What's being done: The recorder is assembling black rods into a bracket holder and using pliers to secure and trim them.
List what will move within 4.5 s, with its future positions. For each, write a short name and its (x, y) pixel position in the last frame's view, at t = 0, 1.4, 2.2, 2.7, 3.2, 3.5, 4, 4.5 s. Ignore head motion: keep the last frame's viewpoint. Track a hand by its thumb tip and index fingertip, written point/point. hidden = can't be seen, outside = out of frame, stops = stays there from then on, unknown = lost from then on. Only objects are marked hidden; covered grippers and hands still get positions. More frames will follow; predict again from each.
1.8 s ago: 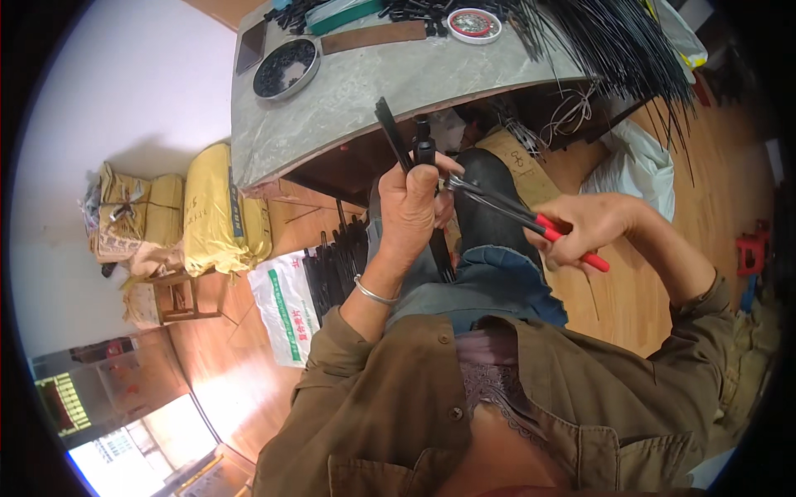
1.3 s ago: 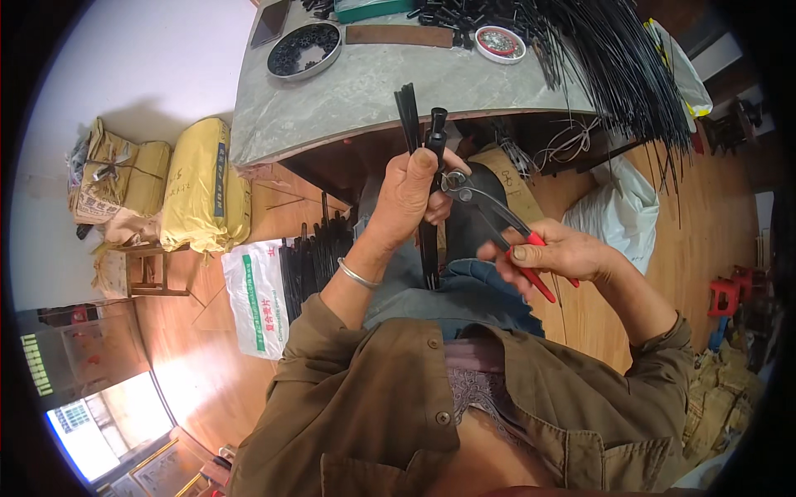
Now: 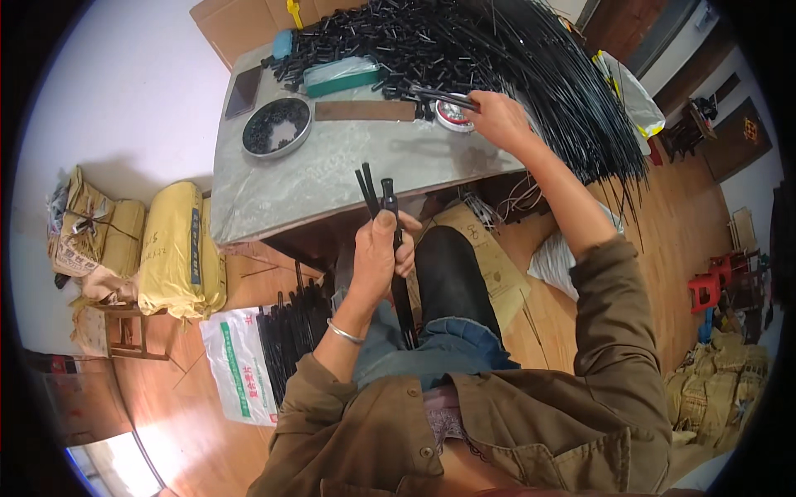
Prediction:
red-handled pliers: (463, 102) (453, 91) (468, 74) (453, 207) (416, 217) (439, 202) stops
bundle of black rods: (393, 255) (403, 252) (399, 258) (393, 277) (402, 283) (387, 278) (392, 279) (394, 280)
left hand: (383, 207)/(414, 230) (402, 211)/(424, 226) (398, 220)/(419, 231) (386, 248)/(403, 227) (397, 255)/(409, 256) (370, 238)/(404, 231) (378, 241)/(406, 221) (383, 244)/(411, 221)
right hand: (466, 111)/(473, 106) (456, 106)/(467, 101) (461, 99)/(469, 105) (431, 204)/(423, 227) (403, 219)/(410, 220) (414, 214)/(406, 227) (409, 214)/(408, 218) (413, 211)/(407, 213)

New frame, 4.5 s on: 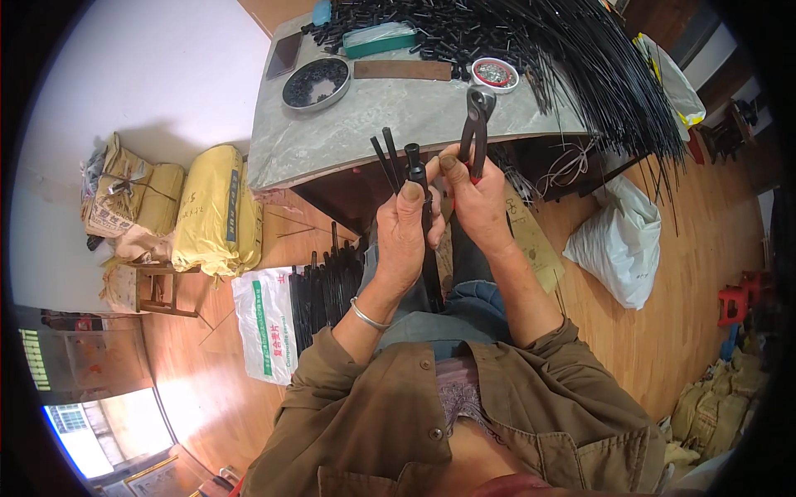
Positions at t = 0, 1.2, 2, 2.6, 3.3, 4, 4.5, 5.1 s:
red-handled pliers: (474, 147) (464, 165) (494, 244) (493, 219) (523, 236) (477, 185) (446, 111) (445, 109)
bundle of black rods: (420, 221) (414, 216) (414, 216) (417, 218) (430, 220) (416, 209) (331, 153) (539, 201)
left hand: (410, 180)/(441, 167) (404, 172)/(434, 165) (402, 164)/(446, 193) (415, 169)/(444, 197) (429, 169)/(455, 198) (410, 143)/(435, 165) (304, 89)/(314, 104) (463, 226)/(478, 241)
right hand: (443, 155)/(438, 159) (436, 183)/(428, 189) (482, 262)/(468, 243) (488, 230)/(500, 223) (495, 248)/(507, 249) (474, 201)/(485, 180) (420, 118)/(437, 107) (540, 184)/(531, 197)

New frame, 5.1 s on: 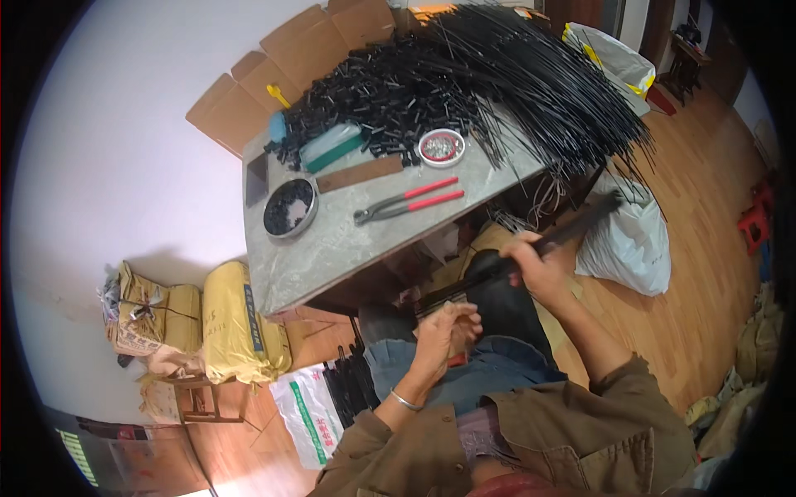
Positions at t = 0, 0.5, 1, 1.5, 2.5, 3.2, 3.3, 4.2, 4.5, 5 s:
bundle of black rods: (516, 258) (428, 317) (429, 329) (421, 328) (401, 299) (404, 291) (406, 294) (422, 302) stops
black plastic ring holder: hidden hidden hidden hidden hidden hidden (373, 239) (392, 257) (392, 256) (400, 252)
left hand: (452, 305)/(473, 311) (416, 284)/(414, 270) (405, 286)/(411, 300) (394, 289)/(404, 299) (301, 208)/(300, 205) (341, 221)/(354, 214) (362, 238)/(378, 231) (385, 250)/(391, 246) (384, 250)/(388, 245) (391, 243)/(392, 239)
right hand: (513, 243)/(508, 257) (417, 314)/(429, 293) (422, 309)/(427, 299) (419, 298)/(431, 298) (395, 286)/(395, 283) (395, 266)/(399, 269) (397, 269)/(400, 271) (409, 281)/(412, 282) stops

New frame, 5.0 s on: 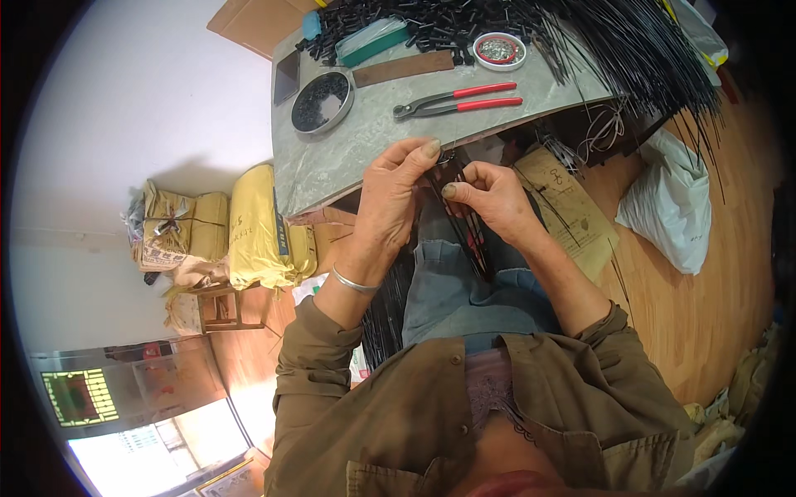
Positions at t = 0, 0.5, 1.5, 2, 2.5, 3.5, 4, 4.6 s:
bundle of black rods: (464, 219) (469, 222) (474, 223) (481, 236) (481, 234) (461, 247) (460, 249) (453, 251)
black plastic ring holder: (442, 157) (448, 154) (449, 166) (459, 189) (457, 171) (427, 194) (428, 201) (421, 208)
left hand: (431, 145)/(432, 142) (450, 165)/(448, 143) (455, 177)/(455, 155) (457, 209)/(469, 178) (446, 173)/(454, 158) (444, 208)/(438, 189) (450, 220)/(455, 205) (441, 225)/(446, 213)
right hand: (447, 191)/(455, 194) (452, 184)/(460, 192) (462, 177)/(473, 183) (467, 204)/(480, 207) (459, 188)/(481, 201) (460, 219)/(461, 220) (459, 223)/(462, 228) (464, 204)/(461, 203)

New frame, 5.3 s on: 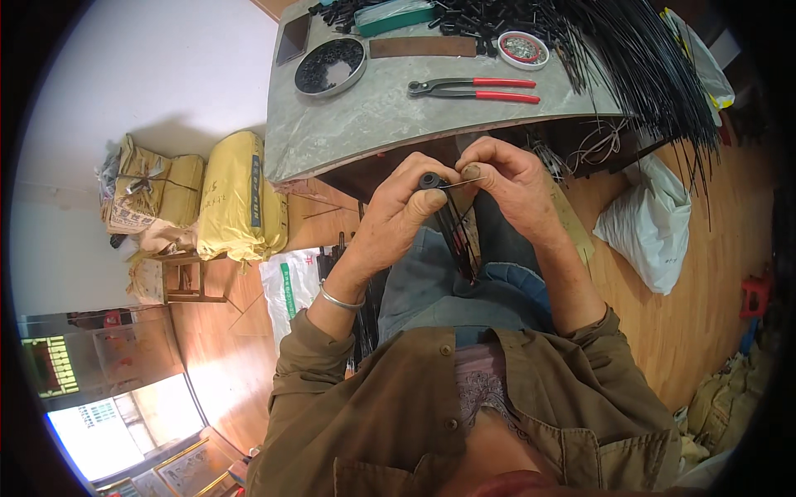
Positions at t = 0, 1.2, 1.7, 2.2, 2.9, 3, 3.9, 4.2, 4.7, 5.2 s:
red-handled pliers: (474, 89) (473, 88) (512, 124) (503, 224) (511, 225) (502, 228) (508, 205) (503, 183) (454, 158) (517, 151)
bundle of black rods: (451, 231) (432, 217) (416, 215) (435, 223) (444, 222) (446, 222) (446, 223) (447, 229) (459, 233) (446, 232)
black plastic ring holder: (429, 181) (407, 173) (389, 172) (407, 175) (422, 169) (421, 165) (403, 168) (406, 172) (432, 165) (418, 161)
left hand: (447, 195)/(453, 184) (425, 183)/(433, 172) (405, 182)/(418, 168) (427, 185)/(440, 161) (441, 175)/(439, 163) (441, 168)/(439, 163) (425, 175)/(424, 170) (430, 181)/(434, 175) (407, 155)/(449, 170) (402, 154)/(435, 170)
right hand: (467, 172)/(461, 168) (484, 95)/(487, 84) (502, 135)/(505, 136) (511, 230)/(512, 230) (511, 231)/(517, 233) (501, 235)/(507, 238) (506, 211)/(506, 211) (490, 210)/(504, 198) (451, 188)/(473, 169) (515, 171)/(533, 163)

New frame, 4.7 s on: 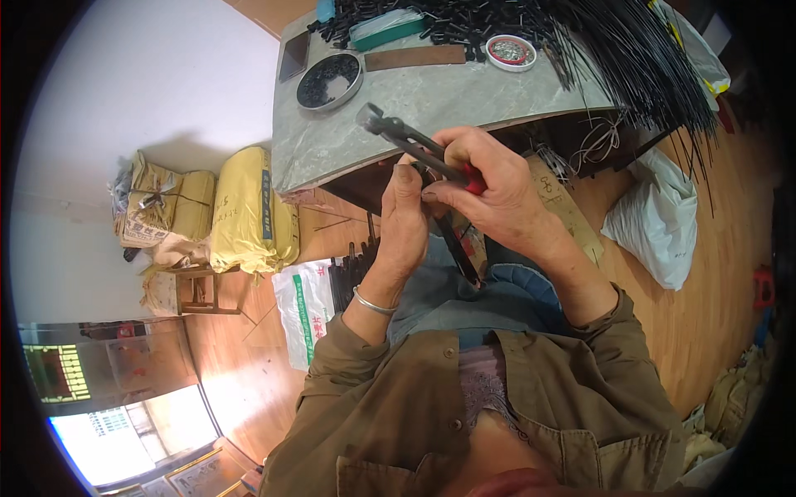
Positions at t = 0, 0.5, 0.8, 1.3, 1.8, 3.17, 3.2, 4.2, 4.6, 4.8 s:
red-handled pliers: (438, 159) (500, 148) (511, 159) (514, 145) (510, 187) (517, 234) (512, 235) (492, 234) (495, 212) (503, 80)
bundle of black rods: (449, 231) (436, 230) (439, 228) (440, 233) (436, 238) (441, 242) (439, 243) (431, 233) (427, 230) (424, 232)
black plastic ring holder: (419, 168) (407, 165) (417, 167) (423, 169) (428, 172) (439, 198) (437, 200) (433, 192) (417, 180) (407, 184)
left hand: (394, 159)/(438, 172) (389, 160)/(424, 173) (400, 159)/(427, 172) (402, 164)/(429, 163) (410, 161)/(432, 155) (411, 167)/(450, 193) (413, 167)/(452, 193) (411, 156)/(452, 197) (391, 151)/(435, 184) (380, 157)/(424, 186)
right hand: (437, 188)/(456, 168) (500, 169)/(516, 159) (532, 171)/(524, 153) (540, 155)/(523, 138) (520, 218)/(516, 195) (538, 258)/(534, 258) (540, 262)/(536, 262) (488, 245)/(504, 275) (482, 225)/(492, 229) (518, 91)/(511, 80)

